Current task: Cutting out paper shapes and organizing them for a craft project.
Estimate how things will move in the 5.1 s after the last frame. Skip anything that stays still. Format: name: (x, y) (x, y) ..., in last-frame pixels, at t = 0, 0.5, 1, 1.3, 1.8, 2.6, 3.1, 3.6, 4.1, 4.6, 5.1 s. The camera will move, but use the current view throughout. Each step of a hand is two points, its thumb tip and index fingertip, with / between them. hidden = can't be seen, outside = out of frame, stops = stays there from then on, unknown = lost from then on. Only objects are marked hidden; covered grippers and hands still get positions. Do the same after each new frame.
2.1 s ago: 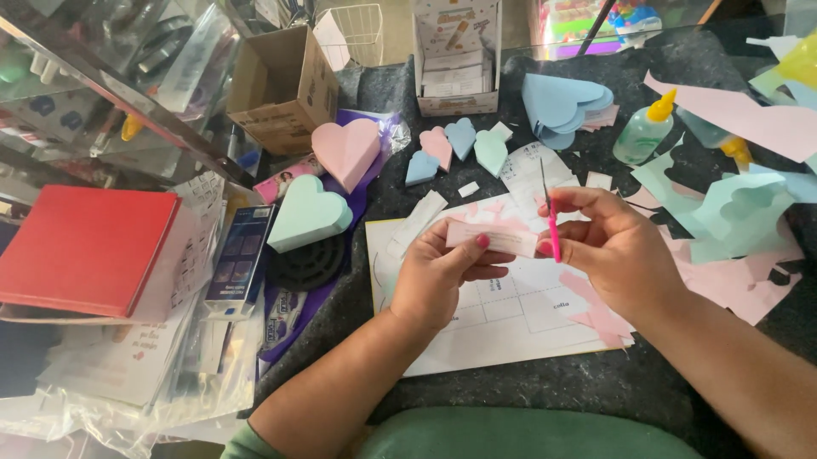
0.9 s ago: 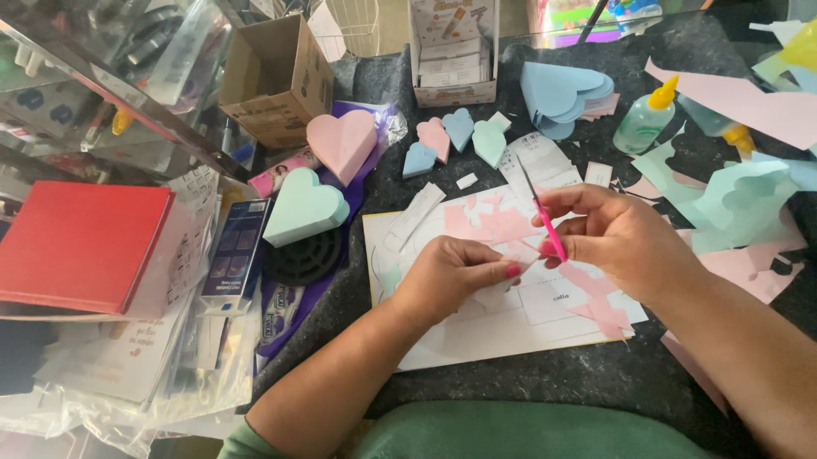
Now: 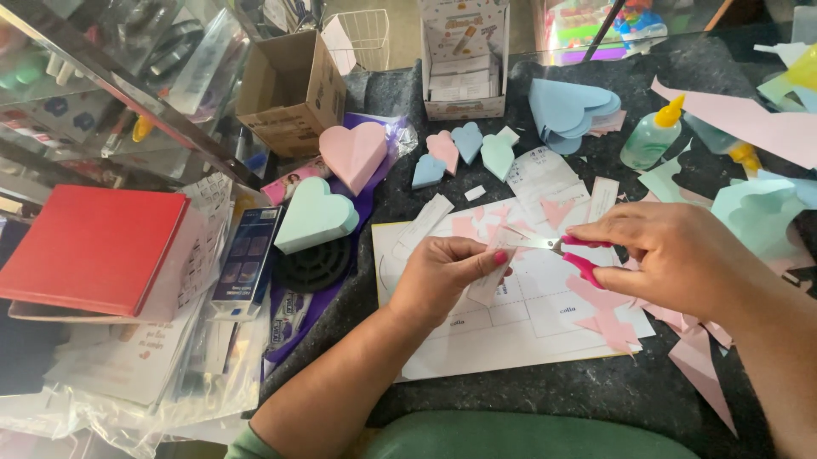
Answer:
pink-handled scissors: (567, 250) (565, 252) (562, 255) (563, 256) (563, 257) (565, 261) (564, 272) stops
small pink printed paper strip: (493, 266) (493, 268) (493, 271) (493, 271) (496, 271) (491, 260) (502, 275) (514, 281) (525, 269) (534, 247) (543, 253)
left hand: (500, 256)/(501, 262) (502, 256)/(503, 263) (510, 260)/(508, 268) (510, 260)/(509, 271) (509, 262)/(508, 269) (496, 251)/(499, 256) (512, 268)/(515, 277) (521, 283)/(521, 284) (525, 286)/(526, 294) (524, 283)/(525, 291) (523, 285)/(519, 268)
right hand: (600, 279)/(577, 236) (596, 278)/(574, 237) (592, 287)/(569, 245) (588, 289)/(568, 247) (599, 283)/(570, 247) (591, 278)/(579, 261) (574, 251)/(562, 236) (532, 246)/(535, 271) (543, 240)/(538, 252) (562, 236)/(557, 240) (576, 234)/(571, 238)

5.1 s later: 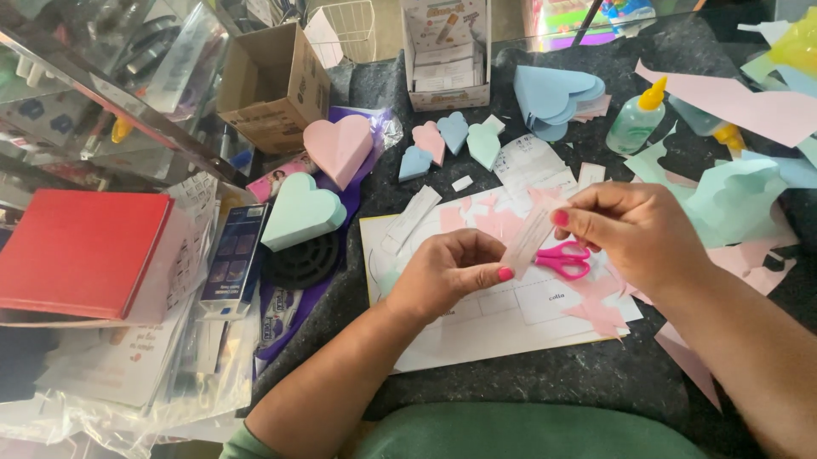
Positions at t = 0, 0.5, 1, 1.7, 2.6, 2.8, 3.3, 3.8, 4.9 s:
small pink printed paper strip: (527, 242) (531, 264) (476, 223) (479, 228) (502, 271) (502, 273) (519, 248) (541, 230) (513, 228)
long pink printed paper strip: (590, 177) (590, 177) (590, 177) (595, 193) (511, 261) (512, 264) (529, 239) (567, 211) (624, 165)
left hand: (508, 276)/(505, 259) (530, 298)/(521, 303) (480, 241)/(495, 236) (481, 243)/(495, 236) (505, 264)/(524, 251) (510, 267)/(521, 257) (505, 264)/(518, 259) (502, 295)/(500, 290) (504, 255)/(511, 249)
right hand: (559, 222)/(555, 227) (522, 265)/(536, 278) (615, 181)/(612, 161) (618, 174)/(622, 165) (522, 247)/(537, 244) (511, 249)/(531, 257) (551, 220)/(556, 230) (585, 200)/(584, 202) (607, 182)/(597, 179)

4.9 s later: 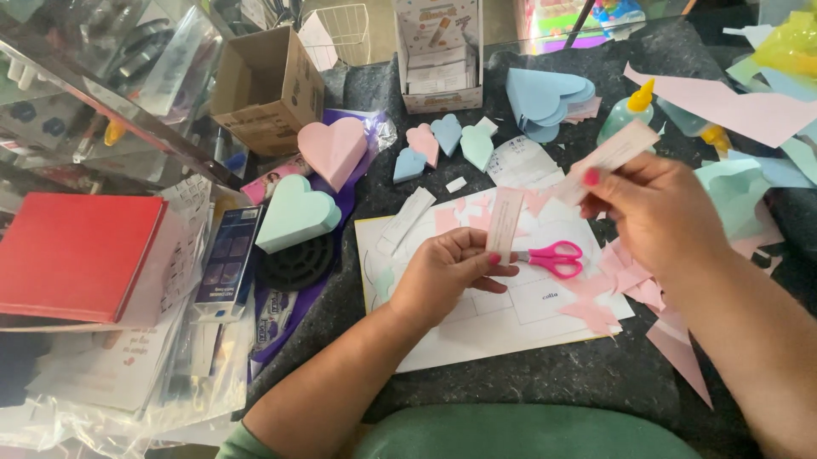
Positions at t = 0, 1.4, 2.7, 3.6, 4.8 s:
small pink printed paper strip: (504, 227) (524, 242) (625, 135) (649, 86) (585, 112)
long pink printed paper strip: (605, 162) (536, 237) (635, 133) (656, 84) (588, 109)
left hand: (496, 254)/(503, 249) (495, 262)/(502, 253) (487, 256)/(491, 240) (485, 265)/(490, 253) (479, 257)/(482, 251)
right hand: (595, 180)/(585, 178) (549, 235)/(540, 211) (658, 148)/(654, 133) (670, 84)/(664, 74) (624, 73)/(613, 72)

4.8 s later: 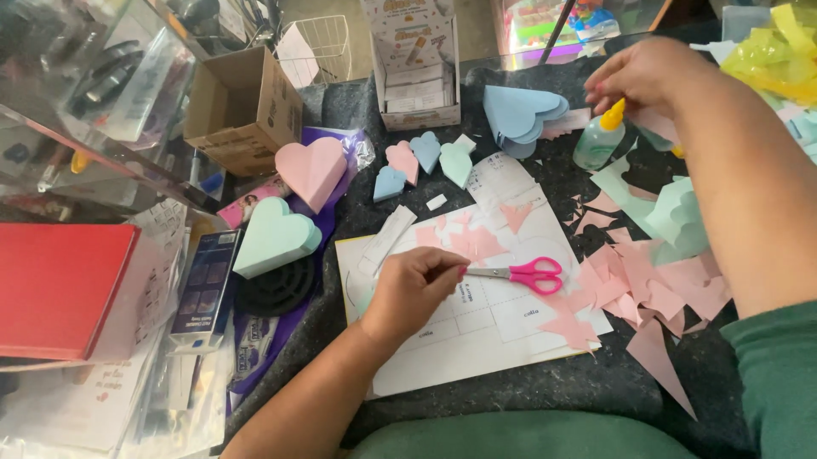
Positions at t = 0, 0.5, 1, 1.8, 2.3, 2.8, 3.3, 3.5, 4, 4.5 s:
pink-handled scissors: (521, 274) (521, 274) (508, 280) (476, 270) (502, 314) (537, 371) (562, 285) (594, 300) (691, 342) (696, 350)
long pointed pink paper offcut: (656, 357) (656, 357) (656, 357) (656, 357) (656, 357) (656, 357) (656, 357) (656, 357) (656, 357) (666, 328)
ragged pink paper scrap: (461, 238) (461, 238) (461, 238) (528, 230) (566, 226) (560, 201) stops
jagged branching pink paper scrap: (569, 316) (569, 316) (569, 316) (569, 316) (569, 316) (566, 316) (609, 247) (608, 270) stops
small triangular pink paper scrap: (514, 215) (514, 215) (514, 215) (514, 215) (549, 217) hidden hidden hidden hidden hidden
left hand: (463, 274)/(467, 268) (416, 232)/(430, 248) (393, 222)/(403, 210) (395, 221)/(406, 211) (399, 222)/(406, 211) (407, 224)/(410, 211) (411, 226)/(411, 211) stops
right hand: (599, 89)/(588, 88) (623, 135)/(649, 152) (531, 279)/(524, 272) (464, 268)/(429, 249) (584, 253)/(559, 213) (550, 335)/(513, 303) (583, 279)/(570, 253) (612, 236)/(578, 220) (663, 367)/(703, 350) (687, 341)/(706, 355)

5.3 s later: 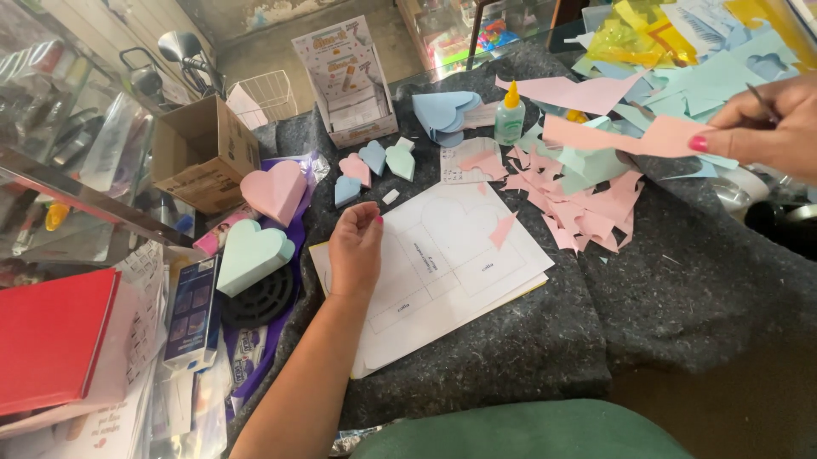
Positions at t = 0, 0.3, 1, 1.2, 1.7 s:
pink-handled scissors: (766, 107) (709, 146) (580, 235) (544, 259) hidden
long pointed pink paper offcut: (628, 136) (585, 141) (471, 232) (460, 221) (434, 190)
left hand: (378, 222)/(377, 209) (380, 221)/(378, 208) (421, 238)/(426, 222) (413, 230)/(403, 203) (387, 216)/(384, 201)
right hand: (697, 142)/(713, 148) (653, 143)/(660, 138) (539, 237)/(531, 235) (532, 227)/(534, 233) (552, 214)/(543, 209)

